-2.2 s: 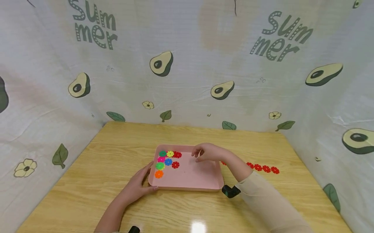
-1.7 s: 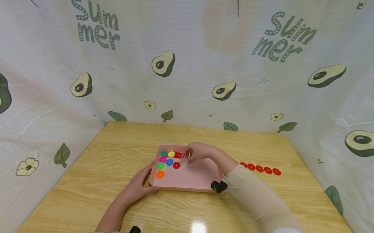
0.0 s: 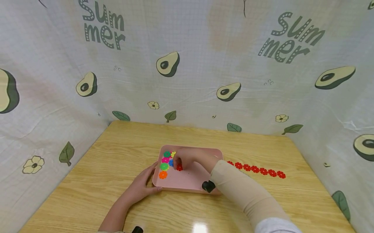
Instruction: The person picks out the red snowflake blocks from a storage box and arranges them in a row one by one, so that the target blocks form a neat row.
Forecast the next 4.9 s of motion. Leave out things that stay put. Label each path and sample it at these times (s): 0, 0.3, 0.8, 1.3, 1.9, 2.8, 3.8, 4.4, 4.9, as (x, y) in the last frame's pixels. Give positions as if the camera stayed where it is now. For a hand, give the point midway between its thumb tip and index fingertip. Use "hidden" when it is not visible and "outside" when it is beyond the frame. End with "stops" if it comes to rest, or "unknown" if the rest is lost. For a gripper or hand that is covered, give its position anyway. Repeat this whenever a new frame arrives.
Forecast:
red snowflake block: (179, 168) (180, 168) (183, 168) (193, 171) (208, 176) (238, 176) (274, 177) (289, 176) (292, 173)
right hand: (178, 172) (179, 173) (183, 172) (194, 175) (211, 179) (240, 178) (275, 178) (290, 178) (295, 174)

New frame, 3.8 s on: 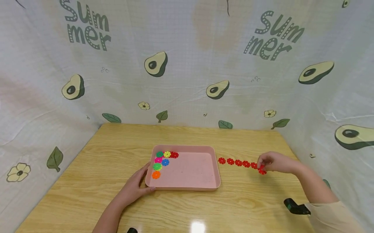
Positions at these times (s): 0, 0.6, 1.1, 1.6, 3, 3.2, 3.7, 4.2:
red snowflake block: (262, 170) (277, 169) (280, 166) (280, 165) (280, 167) stops
right hand: (263, 172) (278, 171) (283, 166) (283, 167) (283, 169) (283, 169) (282, 169) (270, 162)

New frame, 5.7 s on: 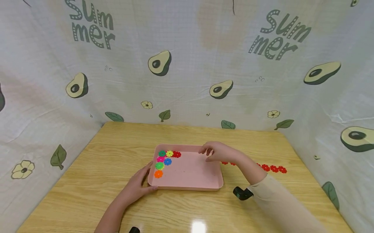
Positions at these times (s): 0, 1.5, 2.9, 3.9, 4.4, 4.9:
red snowflake block: (177, 154) (177, 155) (179, 160) (190, 166) (201, 170) (217, 170)
right hand: (203, 159) (178, 161) (180, 165) (192, 170) (203, 174) (217, 175)

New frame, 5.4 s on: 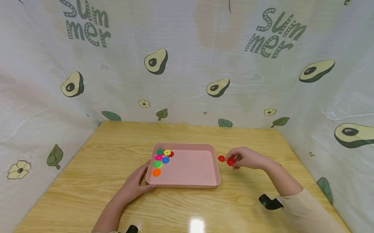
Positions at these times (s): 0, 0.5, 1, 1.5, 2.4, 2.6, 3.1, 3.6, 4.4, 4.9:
red snowflake block: (231, 161) (252, 161) (269, 159) (277, 161) (286, 164) stops
right hand: (232, 166) (252, 164) (272, 160) (281, 160) (292, 165) (293, 166) (292, 166) (292, 166) (266, 159) (238, 161)

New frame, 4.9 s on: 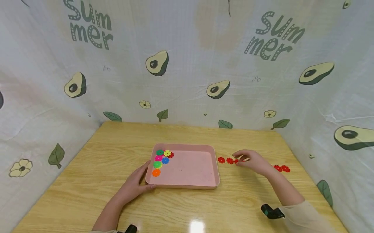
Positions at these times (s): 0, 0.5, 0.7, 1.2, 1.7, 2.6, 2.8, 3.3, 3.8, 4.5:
red snowflake block: (171, 155) (171, 155) (171, 155) (171, 155) (171, 155) (171, 155) (171, 156) (171, 157) (173, 159) (173, 162)
right hand: (237, 162) (210, 161) (200, 161) (183, 159) (175, 158) (172, 160) (172, 160) (172, 161) (173, 162) (174, 167)

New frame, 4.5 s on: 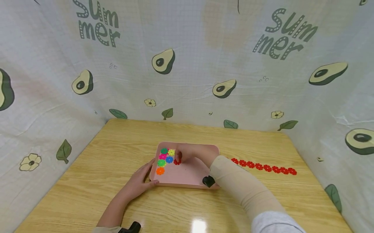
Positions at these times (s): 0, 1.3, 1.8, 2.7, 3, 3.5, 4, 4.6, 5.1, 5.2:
red snowflake block: (177, 161) (178, 163) (184, 165) (206, 167) (215, 168) (230, 167) (247, 169) (264, 170) (277, 172) (279, 173)
right hand: (179, 166) (177, 168) (184, 170) (206, 172) (216, 172) (231, 170) (248, 173) (264, 174) (277, 176) (279, 177)

